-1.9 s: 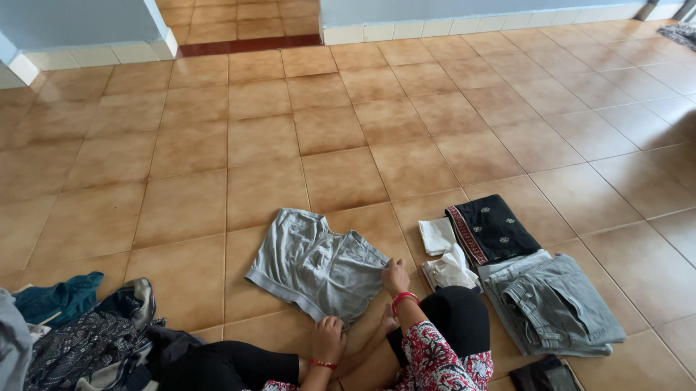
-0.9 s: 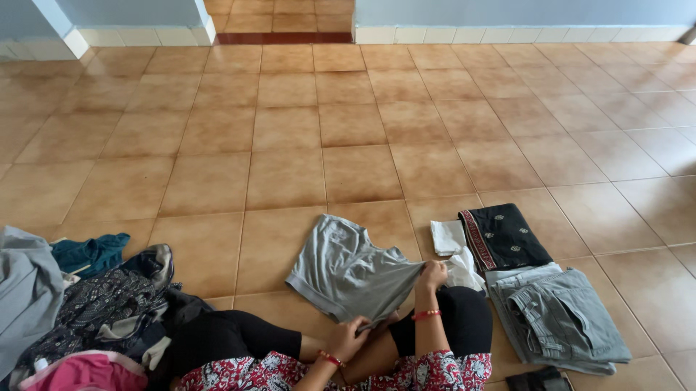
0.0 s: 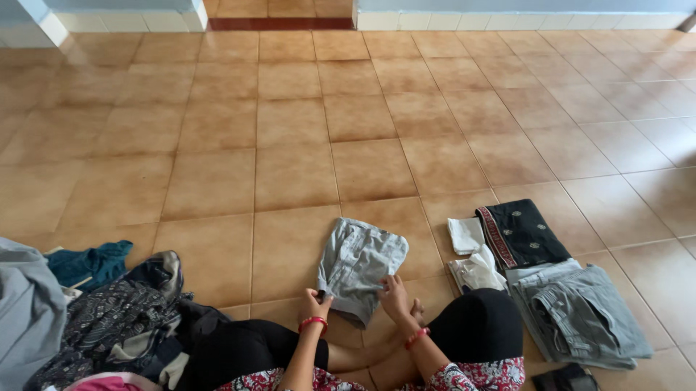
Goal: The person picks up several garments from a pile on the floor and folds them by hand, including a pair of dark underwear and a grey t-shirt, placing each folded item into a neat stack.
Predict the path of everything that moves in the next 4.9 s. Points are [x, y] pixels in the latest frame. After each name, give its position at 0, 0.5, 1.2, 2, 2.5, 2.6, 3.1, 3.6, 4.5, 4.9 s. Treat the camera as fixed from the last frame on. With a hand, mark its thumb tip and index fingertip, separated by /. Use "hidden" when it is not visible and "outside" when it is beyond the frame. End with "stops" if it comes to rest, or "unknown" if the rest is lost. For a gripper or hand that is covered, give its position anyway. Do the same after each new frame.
grey boxer shorts: [360, 266] [364, 263] [365, 271] [362, 270] [369, 271] [364, 271] [364, 274] [366, 276] [362, 304] [362, 298]
left hand: [333, 293]/[315, 288] [329, 285]/[320, 277] [351, 311]/[339, 316] [344, 297]/[342, 296] [357, 306]/[347, 297] [353, 305]/[344, 301] [340, 301]/[332, 303] [336, 301]/[325, 291] [334, 349]/[333, 328] [346, 291]/[346, 291]
right hand: [377, 286]/[380, 276] [355, 321]/[363, 293] [378, 321]/[380, 304] [367, 237]/[374, 229] [364, 239]/[369, 230] [363, 238]/[368, 226] [364, 251]/[362, 247] [384, 323]/[375, 307] [385, 311]/[387, 316] [380, 286]/[384, 274]

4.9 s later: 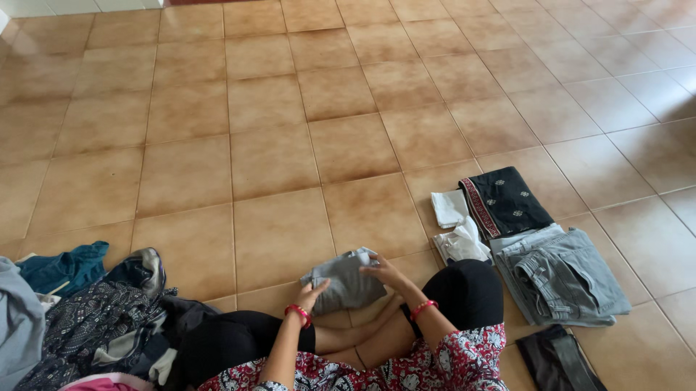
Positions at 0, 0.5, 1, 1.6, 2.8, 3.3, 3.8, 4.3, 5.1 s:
grey boxer shorts: [344, 281] [341, 286] [337, 290] [339, 283] [645, 369] [594, 309] [547, 222] [531, 186] [513, 214]
left hand: [326, 277]/[328, 276] [330, 285]/[315, 289] [319, 291]/[295, 288] [318, 274]/[323, 274] [432, 276]/[432, 285] [430, 277]/[422, 281] [425, 276]/[418, 280] [408, 271]/[403, 276] [391, 274]/[388, 274]
right hand: [360, 267]/[364, 254] [365, 267]/[369, 248] [353, 299]/[344, 282] [337, 304]/[329, 282] outside/[658, 367] [620, 331]/[603, 306] [565, 221]/[553, 210] [480, 178]/[507, 171] [365, 264]/[368, 241]

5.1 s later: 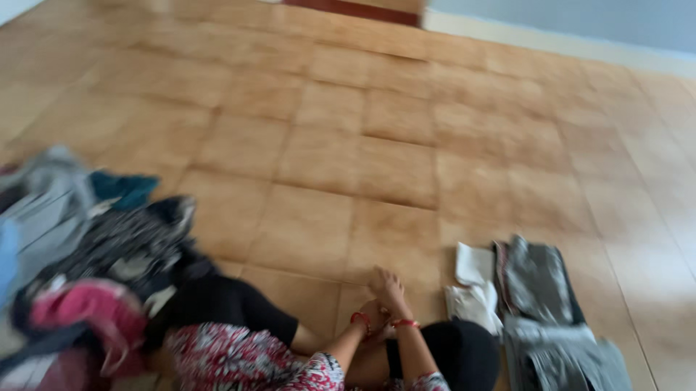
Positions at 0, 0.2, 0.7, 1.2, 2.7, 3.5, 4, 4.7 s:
black boxer shorts: [196, 269] [196, 269] [180, 268] [253, 204] [330, 277] [342, 285] [332, 287] [339, 309]
small crumpled white cloth: [159, 301] [159, 301] [159, 301] [187, 253] [205, 261] stops
left hand: [386, 300]/[383, 298] [310, 290]/[305, 288] [195, 273]/[170, 265] [273, 220]/[269, 212] [304, 277]/[307, 280] [291, 271]/[318, 270] [298, 294]/[335, 281] [324, 308]/[344, 305]
right hand: [364, 281]/[374, 260] [333, 307]/[332, 284] [335, 311]/[337, 285] [340, 307]/[342, 284] [319, 305]/[327, 300] [386, 294]/[377, 288] [345, 301]/[334, 296] [386, 292]/[372, 293]

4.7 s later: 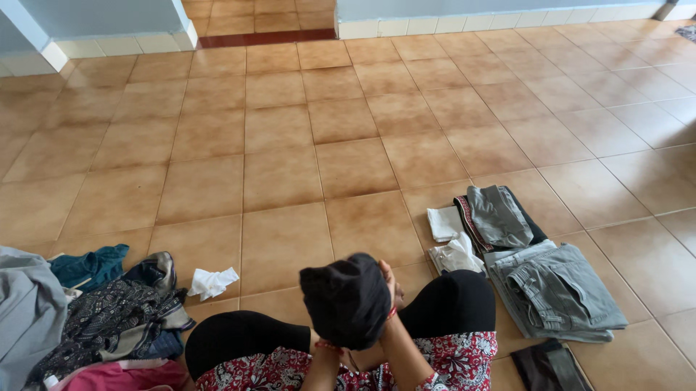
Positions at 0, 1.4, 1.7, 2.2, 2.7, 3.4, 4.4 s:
black boxer shorts: [346, 299] [344, 296] [355, 284] [341, 269] [333, 272] [330, 264] [300, 245]
left hand: [330, 295]/[347, 287] [333, 281]/[334, 276] [316, 298]/[313, 290] [287, 288]/[279, 264] [266, 259]/[272, 248] [268, 259]/[271, 245] [260, 200]/[252, 195]
right hand: [379, 262]/[367, 265] [383, 265]/[383, 260] [403, 259]/[404, 247] [391, 265]/[392, 251] [389, 297]/[379, 284] [389, 265]/[398, 258] [358, 267]/[366, 257]

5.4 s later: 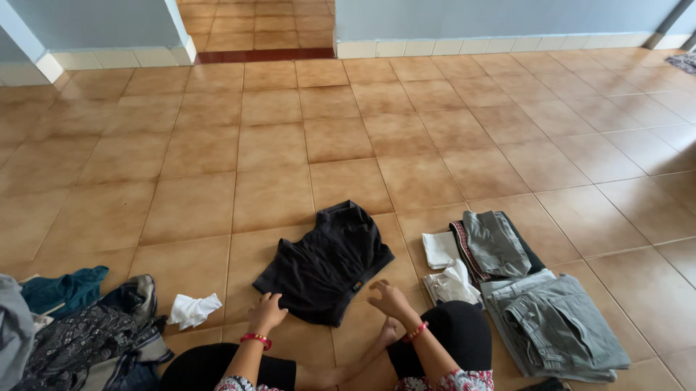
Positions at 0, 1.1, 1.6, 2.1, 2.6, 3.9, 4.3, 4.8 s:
black boxer shorts: [324, 264] [318, 262] [343, 289] [324, 295] [323, 303] [327, 282] [323, 285] [319, 285]
left hand: [288, 309]/[279, 291] [329, 321]/[323, 292] [340, 314]/[333, 294] [313, 344]/[291, 326] [303, 267]/[296, 268] [299, 248]/[294, 231] [284, 262]/[279, 255] [283, 315]/[279, 309]
right hand: [369, 299]/[371, 287] [386, 250]/[385, 243] [389, 258]/[409, 252] [353, 298]/[360, 270] [360, 263]/[368, 249] [361, 254]/[368, 228] [350, 256]/[358, 244] [359, 287]/[360, 286]

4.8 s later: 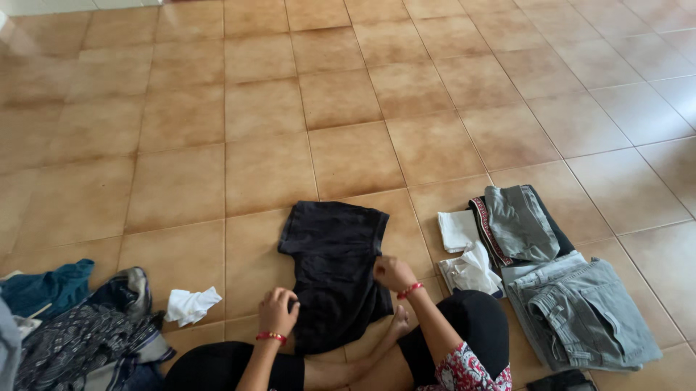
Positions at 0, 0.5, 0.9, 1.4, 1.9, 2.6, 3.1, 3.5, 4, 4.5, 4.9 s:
black boxer shorts: [334, 272] [337, 277] [335, 277] [338, 280] [337, 282] [337, 277] [338, 293] [341, 287] [338, 275] [339, 292] [340, 289]
left hand: [297, 302]/[292, 295] [318, 329]/[296, 320] [302, 329]/[303, 329] [303, 314]/[298, 310] [302, 323]/[294, 309] [313, 340]/[309, 332] [296, 346]/[294, 336] [306, 268]/[304, 260] [303, 283]/[285, 271] [294, 321]/[286, 300] [316, 311]/[317, 296]
right hand: [376, 272]/[376, 271] [383, 317]/[391, 295] [392, 304]/[387, 296] [390, 311]/[387, 302] [389, 315]/[392, 304] [391, 312]/[387, 302] [395, 311]/[393, 308] [396, 268]/[392, 267] [371, 277]/[384, 261] [389, 278]/[385, 271] [388, 277]/[384, 265]

